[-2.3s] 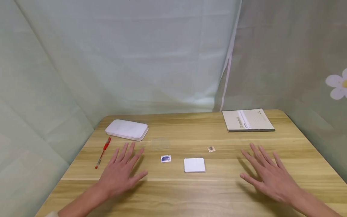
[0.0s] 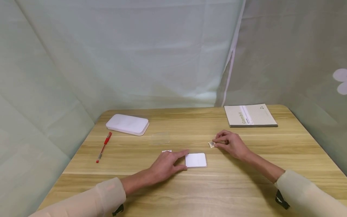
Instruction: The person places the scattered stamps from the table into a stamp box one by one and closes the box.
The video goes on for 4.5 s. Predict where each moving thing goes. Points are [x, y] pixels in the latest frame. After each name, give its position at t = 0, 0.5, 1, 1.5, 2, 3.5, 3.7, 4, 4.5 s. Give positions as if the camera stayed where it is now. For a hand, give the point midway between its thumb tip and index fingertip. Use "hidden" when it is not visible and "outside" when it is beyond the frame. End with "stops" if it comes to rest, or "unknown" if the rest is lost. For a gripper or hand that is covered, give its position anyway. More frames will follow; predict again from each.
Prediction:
small beige postage stamp: [212, 144] [211, 144] [209, 146] [207, 152] [205, 156] [201, 159] stops
right hand: [208, 144] [209, 145] [206, 147] [203, 152] [201, 157] [196, 161] [196, 161] [196, 160] [195, 156]

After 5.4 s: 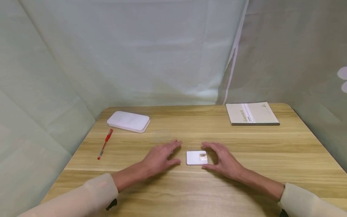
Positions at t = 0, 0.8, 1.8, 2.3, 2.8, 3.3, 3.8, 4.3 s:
blue and white postage stamp: [168, 148] [168, 148] [168, 150] [169, 151] [169, 151] [175, 152] [186, 155] [192, 157]
left hand: [175, 153] [158, 150] [159, 151] [160, 152] [160, 152] [166, 153] [177, 155] [183, 158]

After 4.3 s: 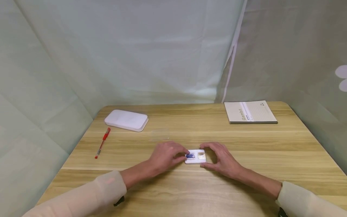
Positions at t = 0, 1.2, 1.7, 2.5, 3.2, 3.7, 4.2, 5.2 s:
left hand: [182, 157] [183, 157] [184, 155] [184, 157] [184, 157] [176, 149] [161, 140] [149, 135]
right hand: [195, 157] [195, 157] [195, 157] [195, 157] [195, 157] [190, 149] [177, 143] [161, 133]

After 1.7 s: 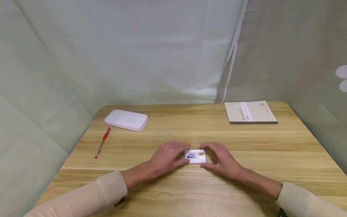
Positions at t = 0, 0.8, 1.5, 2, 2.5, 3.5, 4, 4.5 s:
left hand: [184, 155] [184, 157] [184, 157] [177, 149] [161, 140] [149, 135] stops
right hand: [195, 157] [195, 157] [195, 157] [190, 149] [177, 143] [161, 133] stops

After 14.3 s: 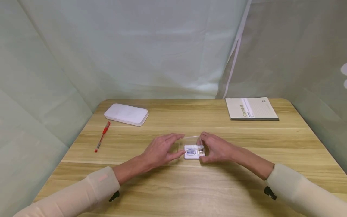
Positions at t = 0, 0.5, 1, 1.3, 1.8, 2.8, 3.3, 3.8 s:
clear plastic stamp box lid: [191, 145] [191, 146] [191, 147] [192, 146] [195, 150] stops
left hand: [179, 145] [178, 145] [179, 145] [180, 146] [183, 150] stops

